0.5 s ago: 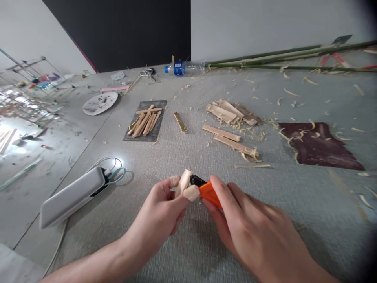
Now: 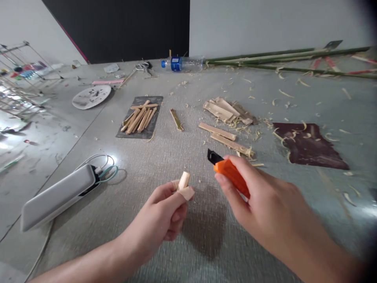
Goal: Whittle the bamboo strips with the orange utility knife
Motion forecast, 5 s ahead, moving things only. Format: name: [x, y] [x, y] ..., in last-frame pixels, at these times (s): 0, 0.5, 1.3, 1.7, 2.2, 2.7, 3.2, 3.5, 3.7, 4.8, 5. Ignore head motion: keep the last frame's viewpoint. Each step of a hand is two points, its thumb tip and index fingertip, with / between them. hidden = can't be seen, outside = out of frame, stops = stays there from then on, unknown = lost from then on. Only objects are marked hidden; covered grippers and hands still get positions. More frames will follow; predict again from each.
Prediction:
orange utility knife: [230, 173] [221, 187] [216, 198] [215, 200] [242, 164] [219, 195] [218, 202] [217, 202] [217, 202] [227, 194] [223, 205]
short flat bamboo strip: [182, 189] [180, 204] [185, 191] [183, 198] [185, 197] [181, 192] [182, 194] stops
left hand: [196, 188]/[184, 204] [195, 188]/[195, 202] [199, 198]/[189, 208] [206, 198]/[191, 215] [206, 197]/[192, 218] [205, 197]/[192, 211] [204, 203]/[192, 213] [206, 203]/[192, 216] [206, 200]/[191, 214] [205, 201]/[197, 213] [206, 203]/[199, 209]
right hand: [222, 176]/[225, 169] [210, 192]/[214, 190] [204, 203]/[211, 204] [207, 209]/[208, 196] [233, 171]/[240, 166] [209, 200]/[211, 194] [208, 208]/[209, 200] [207, 207]/[211, 205] [207, 209]/[206, 199] [215, 200]/[219, 205] [215, 208]/[210, 202]

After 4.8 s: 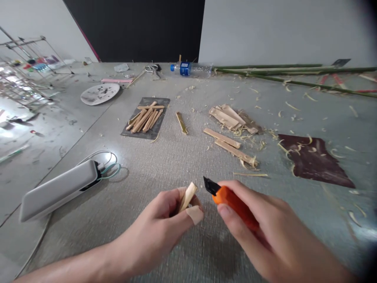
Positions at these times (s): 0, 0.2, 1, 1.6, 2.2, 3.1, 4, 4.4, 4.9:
orange utility knife: [231, 202] [226, 213] [222, 210] [221, 211] [243, 177] [219, 204] [219, 208] [222, 186] [231, 186]
short flat bamboo strip: [186, 200] [185, 199] [185, 204] [185, 202] [196, 220] [185, 194] [185, 200] [182, 201] [183, 195]
left hand: [208, 208]/[199, 219] [209, 209]/[201, 215] [214, 209]/[196, 223] [212, 208]/[198, 221] [227, 231]/[201, 240] [205, 198]/[192, 210] [210, 207]/[190, 217] [213, 212]/[192, 226] [197, 197]/[196, 209]
right hand: [218, 207]/[222, 212] [217, 216]/[212, 208] [216, 215]/[211, 199] [218, 215]/[211, 199] [237, 177]/[243, 176] [213, 208]/[209, 193] [211, 213]/[207, 196] [226, 187]/[227, 180] [216, 186]/[227, 193]

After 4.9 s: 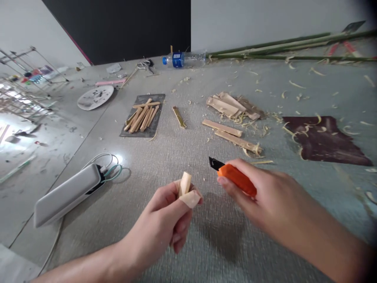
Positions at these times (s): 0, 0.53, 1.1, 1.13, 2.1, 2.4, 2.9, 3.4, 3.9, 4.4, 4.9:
orange utility knife: [234, 176] [233, 180] [237, 181] [240, 182] [268, 199] [280, 207] [269, 187] [265, 214] [263, 215] stops
short flat bamboo strip: [184, 190] [176, 208] [173, 202] [173, 201] [177, 203] [205, 210] [206, 195] [206, 199] [207, 196] [208, 196] [209, 191]
left hand: [198, 191]/[199, 203] [185, 189]/[202, 205] [186, 186]/[194, 191] [186, 185]/[193, 190] [188, 186]/[200, 192] [216, 191]/[228, 198] [214, 186]/[221, 196] [216, 188]/[216, 204] [219, 191]/[216, 206] [217, 196]/[217, 205] [223, 199]/[216, 208]
right hand: [218, 178]/[230, 184] [219, 182]/[231, 188] [223, 183]/[231, 185] [225, 183]/[230, 181] unknown

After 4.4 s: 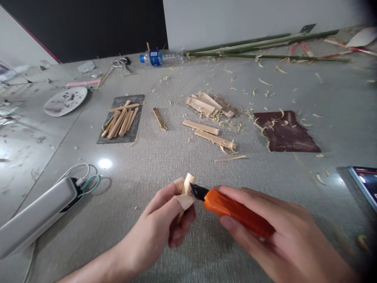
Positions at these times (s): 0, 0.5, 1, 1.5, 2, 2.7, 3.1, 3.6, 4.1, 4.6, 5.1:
orange utility knife: [233, 211] [232, 211] [231, 210] [250, 196] [230, 216] [230, 214] [230, 214] [236, 220] [256, 185] [239, 202] [231, 212]
short flat bamboo strip: [184, 197] [185, 193] [184, 197] [184, 196] [182, 198] [183, 198] [183, 198] [185, 202] [195, 220] [185, 198] [190, 202]
left hand: [193, 197]/[193, 205] [197, 199]/[192, 208] [205, 194]/[196, 213] [201, 203]/[196, 208] [204, 204]/[194, 213] [211, 206]/[197, 214] [210, 208]/[195, 215] [216, 208]/[197, 218] [233, 230]/[212, 237] [206, 204]/[201, 209] [215, 211]/[203, 213]
right hand: [225, 215]/[214, 197] [224, 216]/[211, 198] [226, 215]/[213, 192] [239, 203]/[231, 180] [223, 222]/[210, 202] [223, 223]/[212, 200] [222, 223]/[211, 201] [230, 225]/[214, 204] [249, 191]/[247, 165] [233, 208]/[222, 190] [224, 219]/[213, 200]

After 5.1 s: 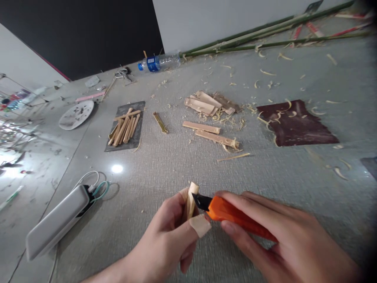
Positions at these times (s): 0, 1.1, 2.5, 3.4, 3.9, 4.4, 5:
orange utility knife: [233, 215] [235, 216] [246, 196] [234, 214] [233, 217] [230, 215] [248, 203]
left hand: [214, 214]/[205, 215] [214, 211]/[195, 221] [201, 204]/[205, 214] [210, 207]/[205, 221] [221, 218]/[203, 225] [218, 213]/[205, 228] [212, 216]/[203, 226]
right hand: [226, 222]/[215, 202] [229, 219]/[216, 202] [238, 204]/[233, 190] [227, 220]/[221, 205] [226, 222]/[218, 207] [226, 220]/[222, 200] [235, 206]/[234, 191]

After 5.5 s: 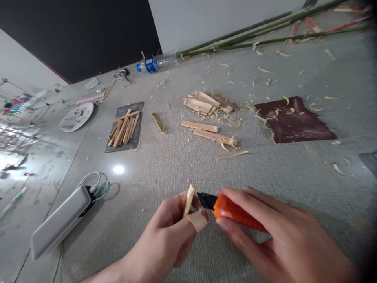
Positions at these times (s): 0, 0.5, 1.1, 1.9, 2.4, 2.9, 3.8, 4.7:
orange utility knife: [231, 210] [229, 215] [226, 211] [240, 202] [228, 213] [227, 217] [247, 189] [241, 197]
short flat bamboo strip: [188, 204] [190, 207] [189, 205] [187, 204] [188, 206] [190, 208] [192, 215] [179, 227]
left hand: [209, 212]/[201, 222] [216, 218]/[198, 226] [211, 209]/[201, 222] [208, 211]/[198, 219] [215, 215]/[203, 222] [214, 217]/[205, 222] [211, 217]/[213, 242] [187, 203]/[206, 227]
right hand: [224, 216]/[219, 199] [222, 222]/[217, 204] [221, 218]/[217, 198] [227, 205]/[225, 191] [221, 218]/[217, 202] [220, 221]/[214, 206] [238, 190]/[238, 181] [227, 201]/[228, 191]

